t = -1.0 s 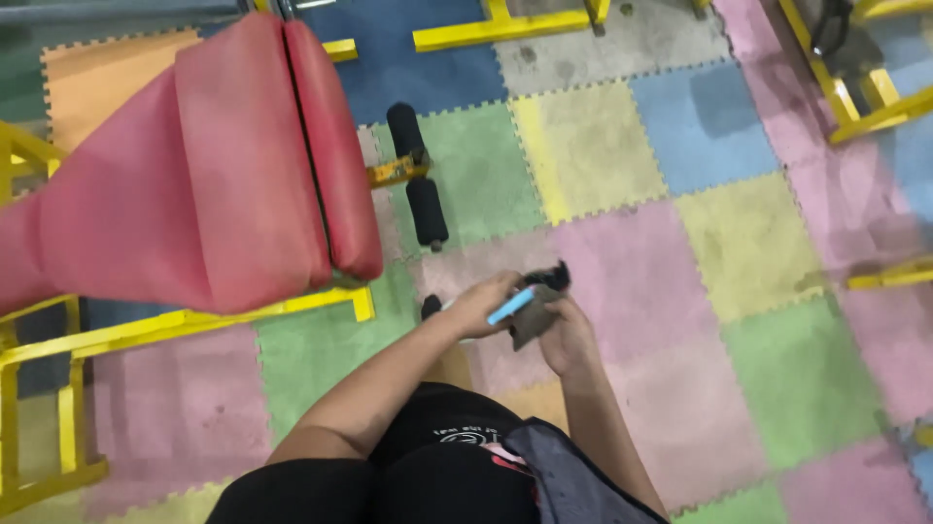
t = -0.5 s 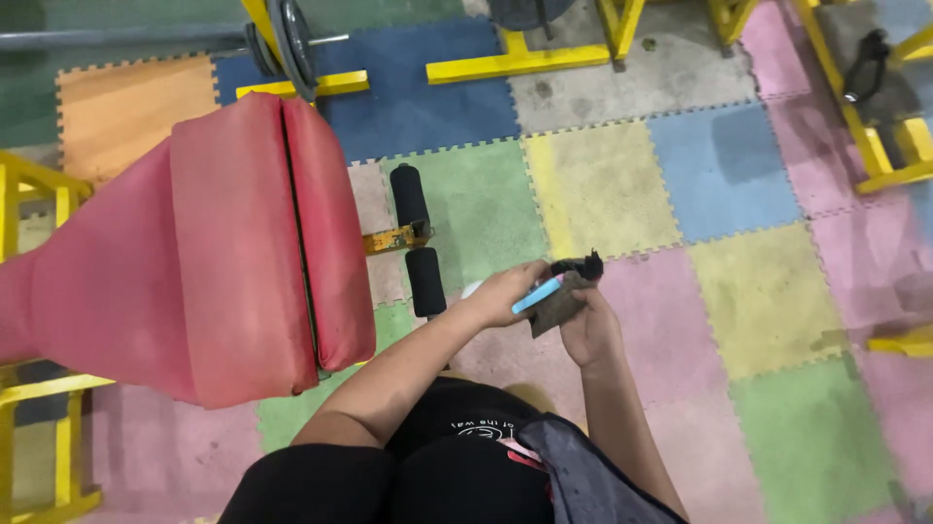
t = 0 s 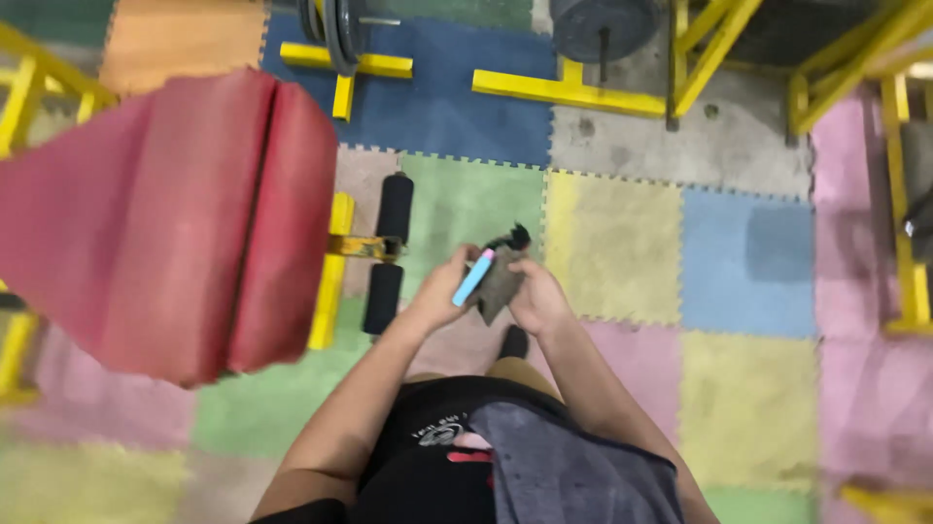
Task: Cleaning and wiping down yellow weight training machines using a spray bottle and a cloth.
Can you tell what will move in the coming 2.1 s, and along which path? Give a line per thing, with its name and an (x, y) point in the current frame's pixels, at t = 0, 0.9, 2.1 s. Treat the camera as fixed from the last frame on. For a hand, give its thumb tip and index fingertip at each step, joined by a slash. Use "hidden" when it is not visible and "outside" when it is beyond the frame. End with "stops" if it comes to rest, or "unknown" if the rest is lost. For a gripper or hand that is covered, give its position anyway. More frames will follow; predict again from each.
spray bottle with blue and pink trigger: (471, 281) (466, 252) (21, 225)
dark gray-brown cloth: (501, 277) (512, 226) (204, 155)
left hand: (478, 294)/(477, 251) (477, 230)/(455, 216) outside
right hand: (515, 264)/(502, 254) (524, 198)/(501, 209) (211, 140)/(206, 149)

